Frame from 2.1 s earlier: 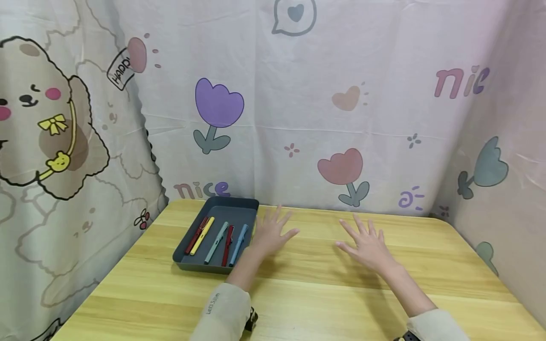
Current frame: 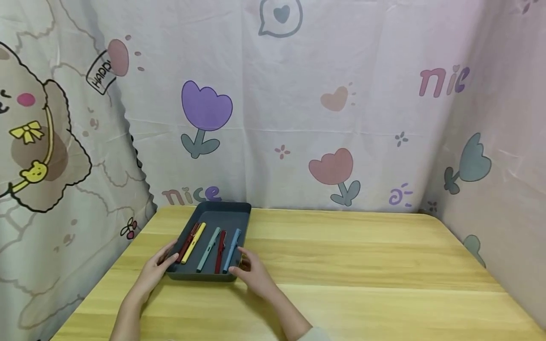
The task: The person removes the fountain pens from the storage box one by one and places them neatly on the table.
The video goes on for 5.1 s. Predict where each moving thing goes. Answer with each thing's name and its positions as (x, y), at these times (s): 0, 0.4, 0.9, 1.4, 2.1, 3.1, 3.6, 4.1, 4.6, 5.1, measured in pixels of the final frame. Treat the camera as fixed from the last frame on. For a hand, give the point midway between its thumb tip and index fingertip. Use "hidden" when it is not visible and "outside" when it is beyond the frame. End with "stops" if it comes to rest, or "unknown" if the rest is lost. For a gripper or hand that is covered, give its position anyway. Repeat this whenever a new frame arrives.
dark gray storage box: (209, 241) (211, 240) (210, 241) (214, 241) (226, 243) (244, 246) (250, 246) (259, 248) (265, 248) (269, 249)
left hand: (168, 249) (171, 250) (171, 250) (175, 251) (187, 254) unknown
right hand: (227, 259) (229, 259) (230, 260) (235, 260) (248, 262) (269, 265) (276, 266) (285, 267) (291, 269) (295, 270)

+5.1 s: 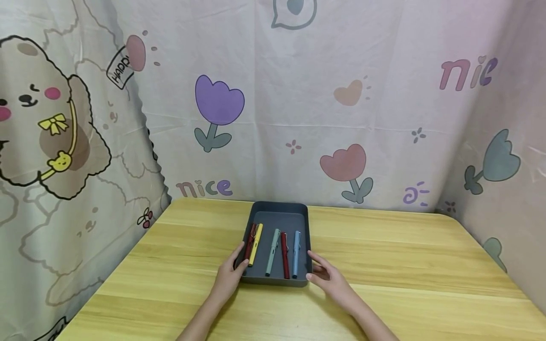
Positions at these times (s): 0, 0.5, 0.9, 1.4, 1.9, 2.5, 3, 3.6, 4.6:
light blue fountain pen: (296, 254) (296, 254) (296, 254) (296, 254) (296, 254) (296, 254) (296, 254) (291, 253) (283, 253)
right hand: (303, 265) (307, 267) (312, 269) (314, 270) (314, 270) (317, 257) (298, 245) (294, 246) (285, 258)

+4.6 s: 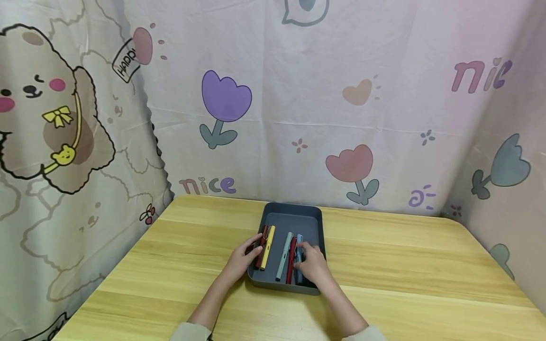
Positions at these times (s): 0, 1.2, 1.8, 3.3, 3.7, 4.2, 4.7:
light blue fountain pen: (299, 258) (300, 252) (309, 242) (330, 238) (335, 238) (338, 243) (337, 248)
right hand: (290, 258) (292, 251) (301, 240) (323, 235) (329, 235) (332, 242) (330, 248)

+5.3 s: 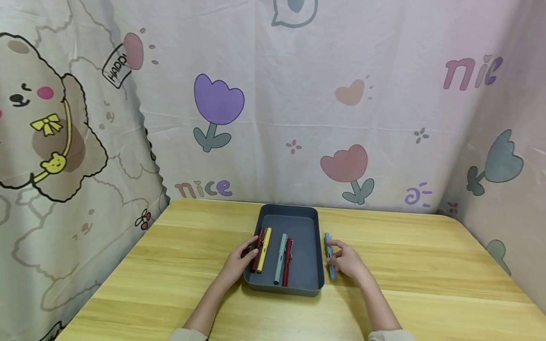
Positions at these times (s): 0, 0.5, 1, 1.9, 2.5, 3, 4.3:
right hand: (324, 255) (324, 254) (323, 257) (326, 253) (309, 245) (280, 261) (278, 272)

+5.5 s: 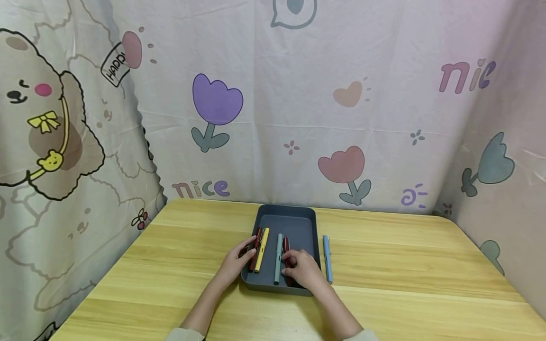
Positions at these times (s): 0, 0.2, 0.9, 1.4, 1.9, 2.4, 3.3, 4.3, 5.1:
red fountain pen: (288, 261) (288, 260) (288, 259) (288, 257) (288, 256) (293, 253) (318, 252) (347, 255) (344, 259)
right hand: (276, 269) (277, 269) (278, 266) (280, 262) (280, 260) (283, 256) (309, 257) (340, 259) (339, 263)

